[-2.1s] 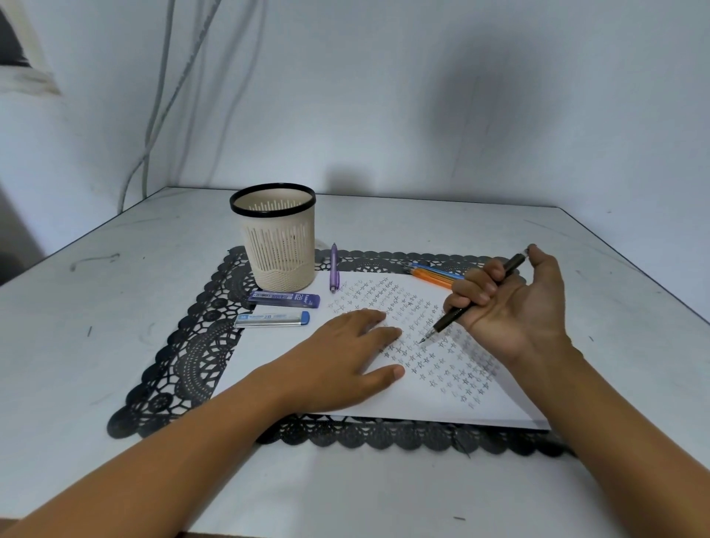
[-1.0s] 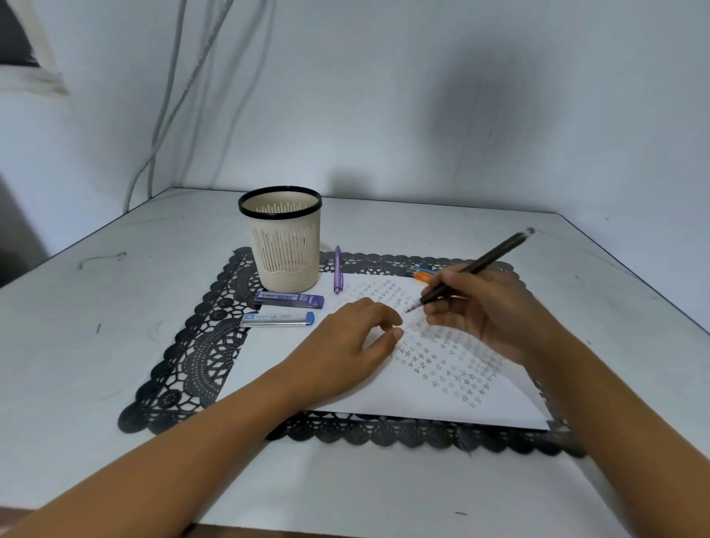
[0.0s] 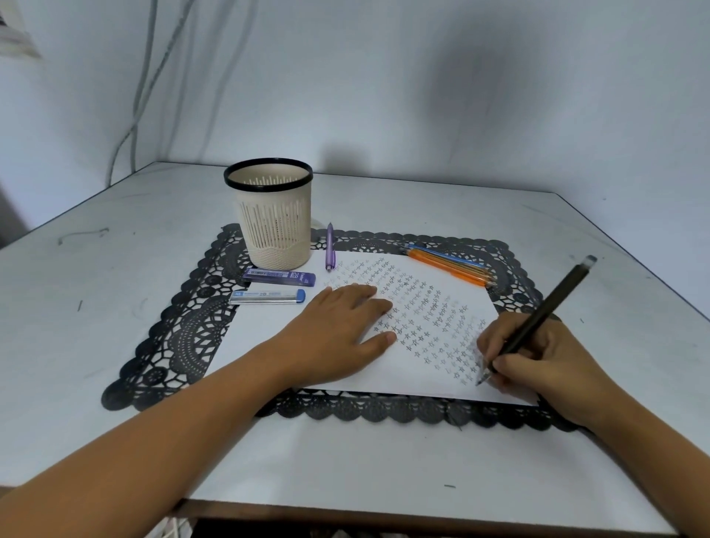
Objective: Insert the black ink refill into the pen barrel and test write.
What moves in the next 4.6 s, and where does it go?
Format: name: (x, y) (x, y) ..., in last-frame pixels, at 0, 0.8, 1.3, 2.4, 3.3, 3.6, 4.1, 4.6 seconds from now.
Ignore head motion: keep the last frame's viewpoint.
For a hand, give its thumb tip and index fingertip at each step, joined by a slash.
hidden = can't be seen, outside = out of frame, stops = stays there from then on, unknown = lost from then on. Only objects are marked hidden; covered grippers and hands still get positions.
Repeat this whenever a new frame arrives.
black mechanical pencil: (538, 318) (536, 321) (535, 323) (538, 319) (530, 297) (475, 262) (437, 253) (456, 276)
left hand: (396, 331)/(396, 295) (396, 331)/(397, 296) (395, 331)/(396, 297) (395, 331)/(396, 297) (395, 332)/(396, 296) (399, 291)/(398, 280) (389, 292)/(384, 300) (408, 325)/(408, 324)
right hand: (495, 368)/(491, 366) (491, 375)/(490, 371) (490, 373)/(489, 371) (491, 366)/(487, 368) (493, 313)/(496, 327) (435, 287)/(437, 280) (439, 216)/(417, 238) (498, 223)/(474, 263)

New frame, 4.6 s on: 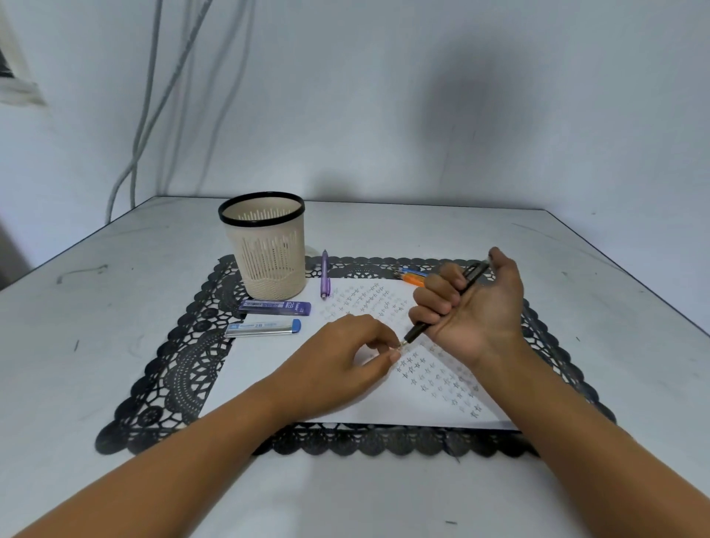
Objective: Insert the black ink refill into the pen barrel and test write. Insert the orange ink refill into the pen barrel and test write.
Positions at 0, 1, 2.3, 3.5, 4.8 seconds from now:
black mechanical pencil: (447, 303) (448, 306) (341, 272) (335, 275) (335, 275)
orange mechanical pencil: (415, 280) (415, 280) (415, 280) (429, 286) (389, 325)
left hand: (403, 353)/(403, 352) (403, 359)/(405, 351) (404, 383)/(407, 329) (402, 384)/(405, 333) (387, 343)/(386, 295)
right hand: (486, 248)/(464, 288) (488, 252)/(465, 290) (338, 288)/(335, 277) (430, 289)/(430, 281) (390, 327)/(387, 324)

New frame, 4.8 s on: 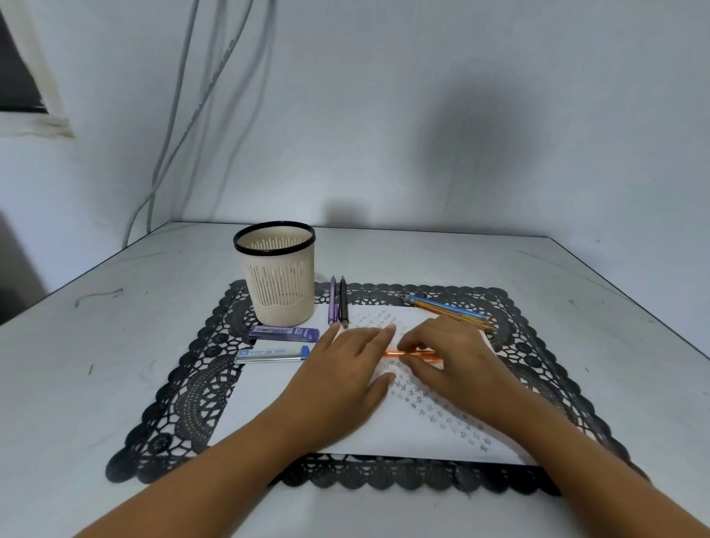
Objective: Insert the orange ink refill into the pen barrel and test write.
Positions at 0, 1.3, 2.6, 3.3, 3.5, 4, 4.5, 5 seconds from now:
orange mechanical pencil: (397, 354) (384, 339) (389, 373) (377, 377) stops
clear lead refill case with blue cap: (273, 354) (273, 354) (273, 354) (273, 354) (280, 362) (299, 345) (391, 325) (392, 331)
left hand: (395, 371)/(394, 323) (373, 341)/(380, 327) (388, 365)/(390, 348) (300, 344)/(305, 316) (278, 361)/(286, 334) (301, 341)/(300, 326) (384, 325)/(387, 306) (385, 341)/(385, 323)
right hand: (398, 356)/(395, 352) (437, 310)/(433, 322) (429, 349)/(421, 335) (433, 336)/(426, 328) (436, 333)/(428, 326) (430, 305)/(420, 304) (418, 323)/(396, 314) (411, 320)/(399, 329)

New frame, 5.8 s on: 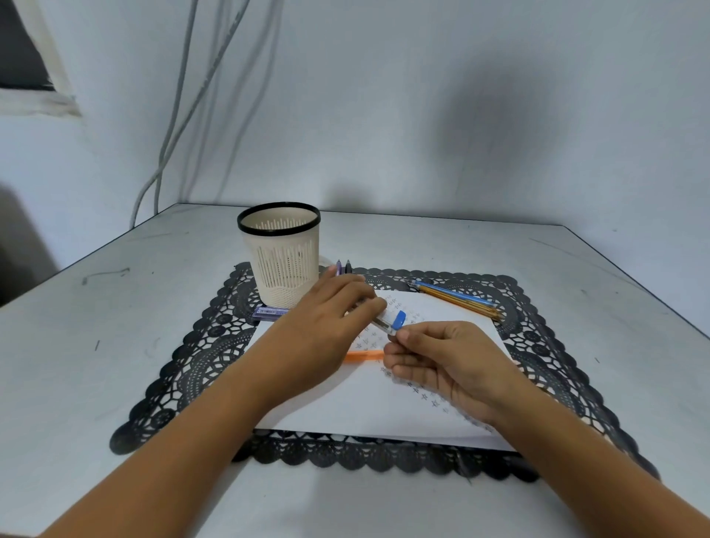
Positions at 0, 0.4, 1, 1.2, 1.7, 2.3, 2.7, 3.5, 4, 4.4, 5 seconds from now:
thin pencil lead refill: hidden hidden hidden (403, 324) (407, 324) (405, 324) (407, 322) (410, 324) (407, 323) (413, 319) (416, 316)
left hand: (345, 317)/(376, 297) (348, 318)/(375, 299) (368, 323)/(374, 306) stops
right hand: (395, 334)/(388, 344) (395, 336)/(389, 345) (408, 327)/(402, 335) (415, 324)/(407, 334) (423, 319)/(418, 338) (415, 329)/(412, 327) (420, 331)/(417, 329) (425, 319)/(420, 329) (415, 327)/(412, 325) (428, 313)/(424, 327) (433, 317)/(430, 321)

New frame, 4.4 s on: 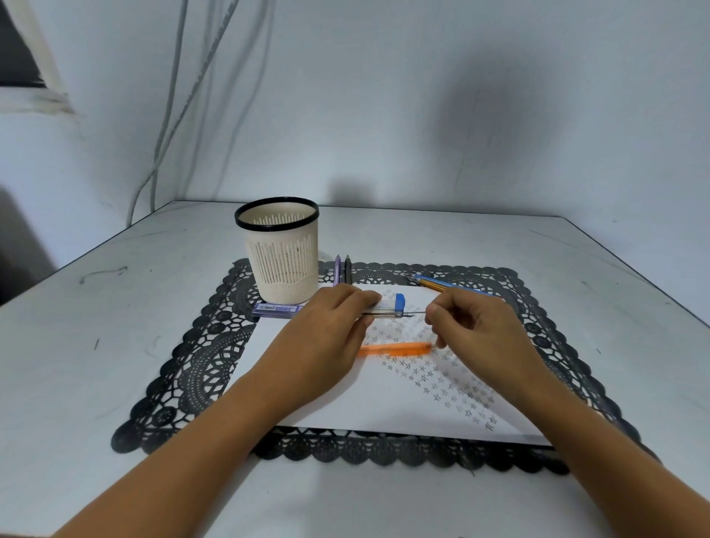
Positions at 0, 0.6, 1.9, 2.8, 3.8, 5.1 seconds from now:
clear lead refill case with blue cap: (379, 306) (380, 305) (384, 311) (377, 308) (383, 313) (413, 346)
thin pencil lead refill: (414, 313) (417, 309) (420, 306) (426, 322) (413, 341) (413, 341)
left hand: (370, 316)/(376, 299) (371, 314)/(376, 300) (382, 322)/(387, 302) (373, 318)/(379, 296) (390, 324)/(391, 302) (413, 339)/(424, 339)
right hand: (428, 306)/(424, 320) (434, 310)/(431, 314) (434, 306)/(430, 305) (452, 308)/(449, 309) (404, 321)/(392, 306) (440, 311)/(397, 300)

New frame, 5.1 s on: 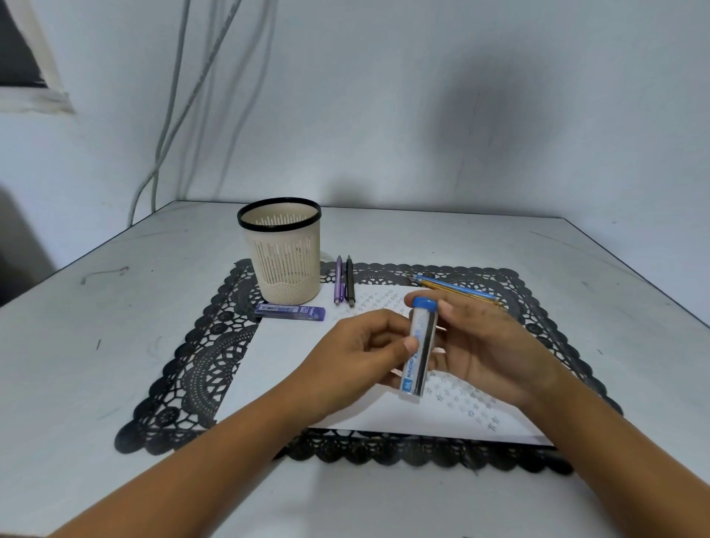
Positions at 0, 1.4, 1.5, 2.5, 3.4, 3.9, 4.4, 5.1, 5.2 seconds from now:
orange mechanical pencil: (386, 352) (386, 352) (386, 352) (385, 352) (360, 316) (362, 319) (364, 322) (370, 344) (372, 345)
clear lead refill case with blue cap: (418, 346) (281, 338) (282, 339) (262, 334) stops
thin pencil lead refill: (418, 341) (418, 341) (418, 341) (418, 341) (418, 341) (418, 341) (418, 341) (456, 514) (457, 514)
left hand: (416, 340)/(427, 339) (280, 337)/(292, 319) (281, 334)/(293, 314) (398, 346)/(399, 330) (365, 318)/(370, 313) (367, 321)/(371, 315) (366, 319)/(372, 315) (368, 324)/(373, 322) (369, 325)/(376, 321)
right hand: (444, 312)/(400, 301) (460, 299)/(447, 304) (461, 298)/(448, 303) (454, 303)/(444, 304) (416, 384)/(427, 371) (415, 420)/(419, 404) (443, 460)/(437, 455) (457, 482)/(453, 489) (459, 484)/(456, 489)

